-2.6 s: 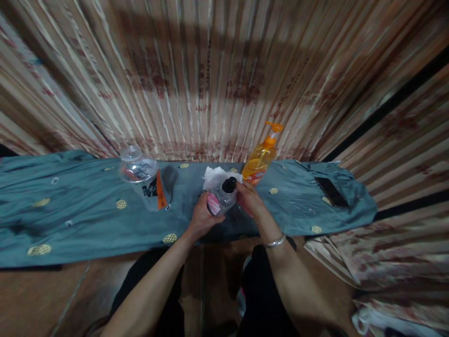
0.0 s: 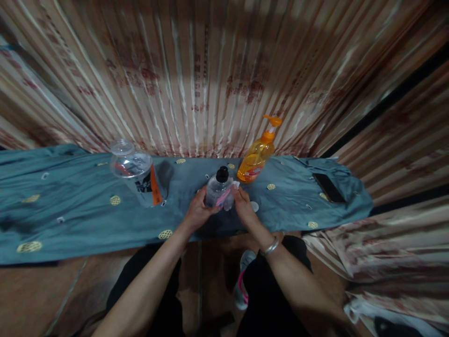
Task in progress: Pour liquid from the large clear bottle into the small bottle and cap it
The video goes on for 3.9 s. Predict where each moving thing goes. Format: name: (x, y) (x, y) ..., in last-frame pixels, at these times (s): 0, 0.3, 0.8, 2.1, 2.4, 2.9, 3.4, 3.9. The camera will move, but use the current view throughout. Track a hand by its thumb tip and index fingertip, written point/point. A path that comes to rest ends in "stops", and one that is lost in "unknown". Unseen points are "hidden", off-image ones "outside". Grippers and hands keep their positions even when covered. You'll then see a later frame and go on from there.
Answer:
small clear bottle with pink label and black cap: (219, 190) (223, 191) (224, 191) (207, 188) (221, 184) (251, 175) (259, 174) (260, 176)
white tissue: (232, 192) (237, 177) hidden (222, 194) (215, 203) stops
left hand: (221, 206)/(214, 187) (219, 208)/(215, 186) (219, 208)/(211, 179) (208, 190)/(190, 180) (224, 190)/(207, 178) (251, 183)/(240, 171) (257, 185)/(251, 170) (255, 189)/(246, 168)
right hand: (232, 183)/(223, 187) (241, 173)/(233, 174) (221, 183)/(221, 192) (212, 219)/(209, 209) (243, 209)/(241, 201) (252, 202)/(255, 190) (256, 192)/(257, 186) (258, 194)/(261, 187)

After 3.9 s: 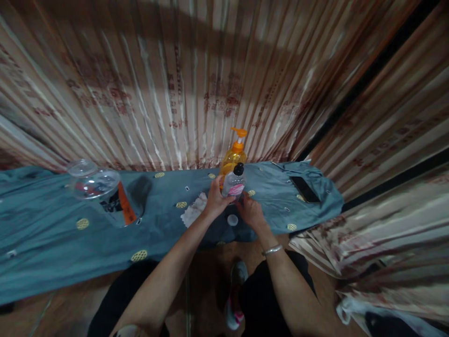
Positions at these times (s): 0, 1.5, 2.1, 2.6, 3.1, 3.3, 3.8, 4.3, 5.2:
large clear bottle with orange and black label: (105, 194) (123, 190) (140, 198) (143, 199) (143, 196) (149, 200) (155, 198) (157, 198) (160, 195)
white tissue: (194, 211) (194, 211) (194, 211) (194, 211) (194, 211) (196, 217) (168, 179) (153, 177) (163, 180)
white bottle cap: (232, 220) (72, 166) (104, 182) (115, 183) (132, 175) (130, 174) (147, 171) (142, 169) (148, 171)
left hand: (234, 198)/(224, 177) (139, 200)/(104, 183) (149, 207)/(126, 188) (150, 208)/(128, 188) (153, 208)/(128, 187) (161, 211)/(138, 189) (166, 209)/(143, 185) (167, 209)/(148, 188) (167, 207)/(152, 188)
right hand: (238, 202)/(241, 195) (106, 173)/(94, 160) (125, 186)/(139, 179) (134, 188)/(144, 178) (154, 187)/(159, 178) (200, 224)/(204, 206) (170, 184)/(171, 172) (154, 183)/(154, 172) (162, 186)/(165, 171)

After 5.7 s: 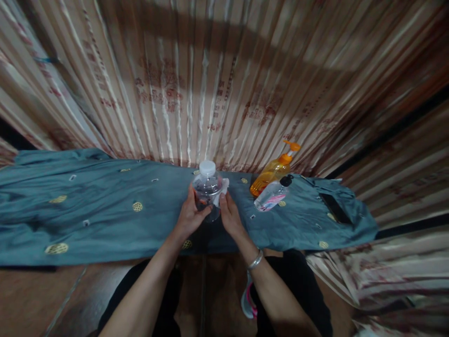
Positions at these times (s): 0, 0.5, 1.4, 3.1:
large clear bottle with orange and black label: (208, 191) (208, 191) (206, 191) (189, 191)
white tissue: (222, 191) (219, 191) (220, 179) (217, 196)
white bottle cap: (207, 168) (206, 168) (205, 166) (160, 169)
right hand: (221, 191)/(216, 183) (217, 194)/(212, 183) (213, 193)/(223, 171) (226, 194)/(213, 191)

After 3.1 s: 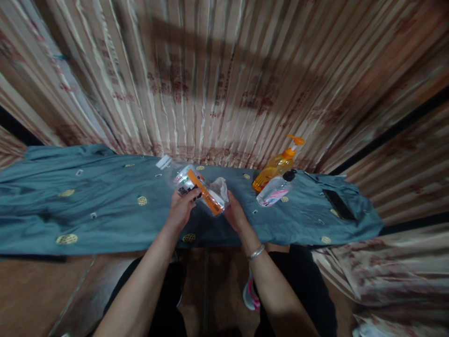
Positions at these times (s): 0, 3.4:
white tissue: (220, 190) (203, 194)
right hand: (228, 189)/(216, 186) (206, 205)/(197, 204)

